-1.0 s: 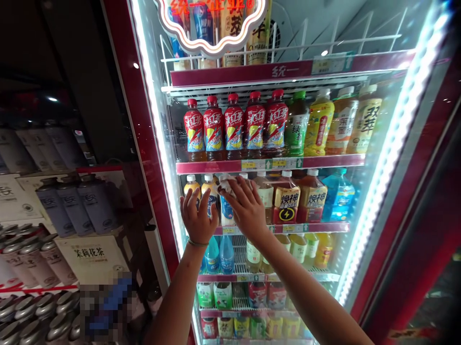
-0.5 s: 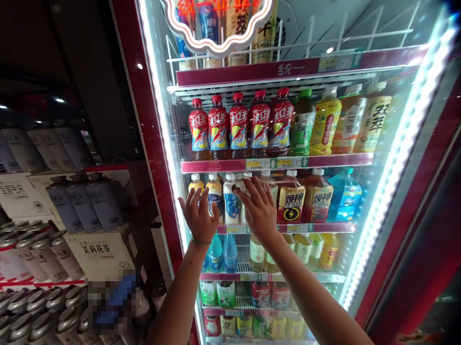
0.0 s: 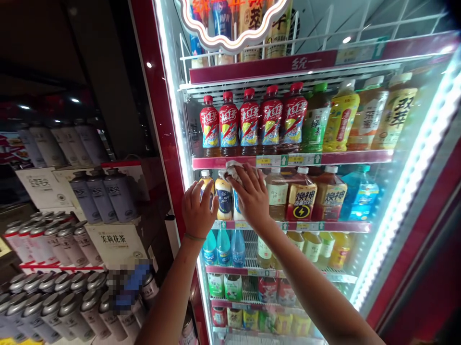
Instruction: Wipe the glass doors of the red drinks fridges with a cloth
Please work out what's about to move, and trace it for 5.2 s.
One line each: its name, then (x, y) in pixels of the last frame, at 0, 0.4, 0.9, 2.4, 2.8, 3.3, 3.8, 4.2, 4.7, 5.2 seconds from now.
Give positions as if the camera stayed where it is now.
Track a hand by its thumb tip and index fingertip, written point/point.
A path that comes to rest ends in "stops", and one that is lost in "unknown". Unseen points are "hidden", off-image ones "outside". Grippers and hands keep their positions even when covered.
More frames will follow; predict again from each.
small white cloth: (233, 170) (222, 174) (220, 176) (186, 176) (195, 178) (193, 182) (197, 197) (211, 184) (206, 199) (219, 184)
left hand: (214, 196)/(211, 181) (202, 194)/(202, 179) (191, 198)/(197, 182) (178, 198)/(186, 190) (175, 199)/(184, 194) (174, 198)/(178, 181) (175, 201)/(182, 184) (183, 200)/(190, 188) (189, 201)/(193, 188) (194, 204)/(198, 188)
right hand: (242, 190)/(229, 178) (233, 191)/(219, 179) (223, 190)/(208, 177) (201, 186)/(183, 179) (207, 185)/(184, 177) (206, 197)/(186, 189) (205, 206)/(185, 200) (218, 201)/(200, 193) (222, 205)/(201, 200) (230, 202)/(213, 195)

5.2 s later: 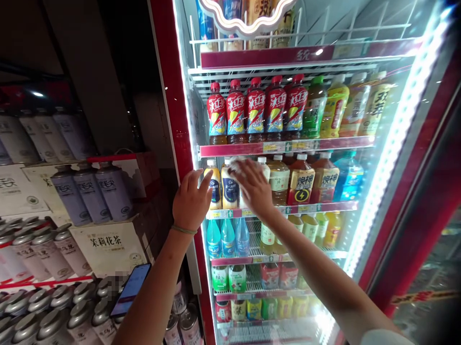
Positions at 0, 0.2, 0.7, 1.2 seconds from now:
small white cloth: (234, 167) (244, 176) (237, 163) (234, 183)

